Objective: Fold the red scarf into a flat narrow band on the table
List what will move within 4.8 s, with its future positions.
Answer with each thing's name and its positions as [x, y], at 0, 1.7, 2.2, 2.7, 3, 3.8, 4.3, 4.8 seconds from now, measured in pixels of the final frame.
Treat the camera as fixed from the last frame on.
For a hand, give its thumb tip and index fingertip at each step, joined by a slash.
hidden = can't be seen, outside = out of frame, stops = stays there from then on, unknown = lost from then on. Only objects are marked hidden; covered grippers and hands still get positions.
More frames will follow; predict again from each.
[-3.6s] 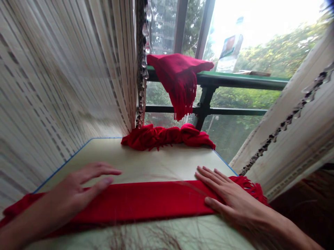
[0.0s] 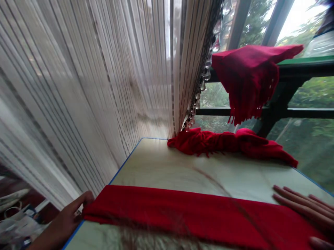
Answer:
red fringed scarf: hidden [211, 216] [212, 211] [206, 209] [211, 212] [203, 214] [192, 204] [210, 211]

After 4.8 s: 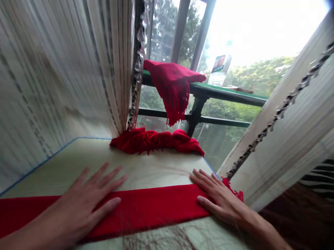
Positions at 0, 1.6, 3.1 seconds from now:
red fringed scarf: [136, 210] [153, 182] [128, 186]
left hand: [115, 205]/[126, 180] [151, 187]/[156, 170] [162, 195]/[160, 170]
right hand: [198, 201]/[190, 177] [160, 179]/[159, 162] [177, 186]/[172, 168]

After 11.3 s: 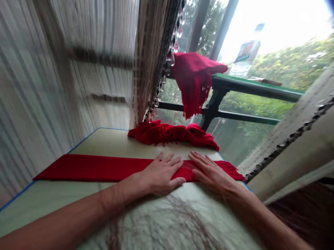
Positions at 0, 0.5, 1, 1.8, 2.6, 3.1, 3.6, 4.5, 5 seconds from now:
red fringed scarf: [141, 169] [148, 170] [146, 170] [145, 170] [138, 170] [138, 169] [138, 169] [150, 170] [149, 171]
right hand: [191, 173]/[185, 156] [191, 176]/[184, 160] [199, 170]/[195, 157] [202, 168]/[198, 156] [198, 168]/[195, 155] [191, 170]/[187, 154] [190, 172]/[185, 154] [197, 171]/[192, 158] [200, 169]/[194, 157]

